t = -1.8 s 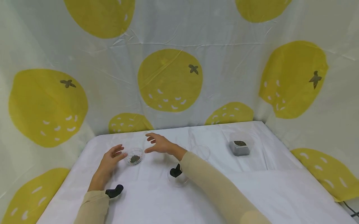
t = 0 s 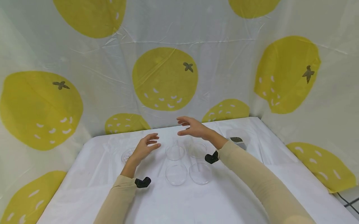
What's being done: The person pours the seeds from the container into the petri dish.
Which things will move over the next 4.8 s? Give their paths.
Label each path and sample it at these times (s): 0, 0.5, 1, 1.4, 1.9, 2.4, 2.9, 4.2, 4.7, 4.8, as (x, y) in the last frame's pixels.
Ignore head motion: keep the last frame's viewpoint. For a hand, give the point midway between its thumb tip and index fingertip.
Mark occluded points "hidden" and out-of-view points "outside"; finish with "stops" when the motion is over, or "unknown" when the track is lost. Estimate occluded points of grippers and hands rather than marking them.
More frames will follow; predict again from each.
left hand: (163, 140) (170, 142) (174, 150) stops
right hand: (181, 126) (188, 126) (196, 124) (204, 122) (217, 118) (232, 121) (243, 126) (244, 136) (240, 134) (239, 133)

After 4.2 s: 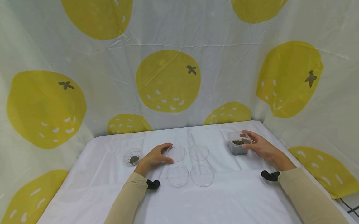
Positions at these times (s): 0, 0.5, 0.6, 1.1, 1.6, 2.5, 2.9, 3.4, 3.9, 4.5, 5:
clear square seed container: (238, 143) (235, 141) (234, 140) (229, 137) (222, 135) (204, 132) (198, 133) (188, 132) (182, 136) (181, 138) (179, 139)
right hand: (246, 139) (242, 137) (241, 136) (237, 133) (230, 131) (211, 127) (203, 128) (192, 130) (186, 135) (185, 138) (183, 139)

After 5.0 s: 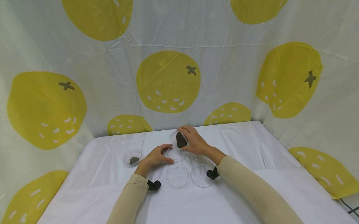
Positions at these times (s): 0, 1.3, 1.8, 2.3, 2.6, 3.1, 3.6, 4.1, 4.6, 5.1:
right hand: (183, 140) (182, 143) (182, 143) (182, 143) (182, 144) (181, 144) (182, 142) (185, 137) (186, 135) (188, 133)

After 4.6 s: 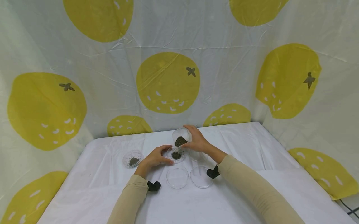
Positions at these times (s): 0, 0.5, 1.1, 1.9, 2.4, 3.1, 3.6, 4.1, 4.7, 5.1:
clear square seed container: (181, 138) (183, 136) (185, 136) (197, 135) (208, 135) (229, 139) (236, 142) stops
right hand: (186, 136) (188, 133) (192, 130) (204, 129) (216, 130) (237, 134) (245, 138) (245, 138) (245, 128) (236, 124)

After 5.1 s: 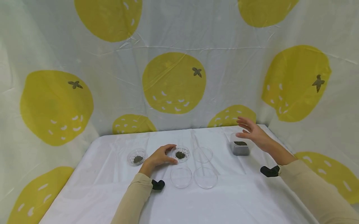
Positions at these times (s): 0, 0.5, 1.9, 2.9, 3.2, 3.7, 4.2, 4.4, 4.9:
clear petri dish lid: (203, 155) (203, 155) (203, 155) (197, 148) (188, 148) (180, 150) stops
right hand: (241, 126) (224, 131) (209, 154) (199, 146) (192, 146) (184, 148) (182, 152) (182, 152) (183, 148)

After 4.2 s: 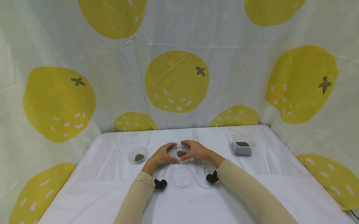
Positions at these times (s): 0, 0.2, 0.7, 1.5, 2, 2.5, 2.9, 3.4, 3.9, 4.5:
left hand: (182, 153) (182, 153) (181, 153) (180, 150) (179, 151) (180, 166) (181, 178) (182, 179) (184, 175) (184, 179)
right hand: (184, 151) (183, 151) (184, 148) (197, 142) (214, 137) (234, 135) (246, 135) (254, 139) (250, 143) (250, 140)

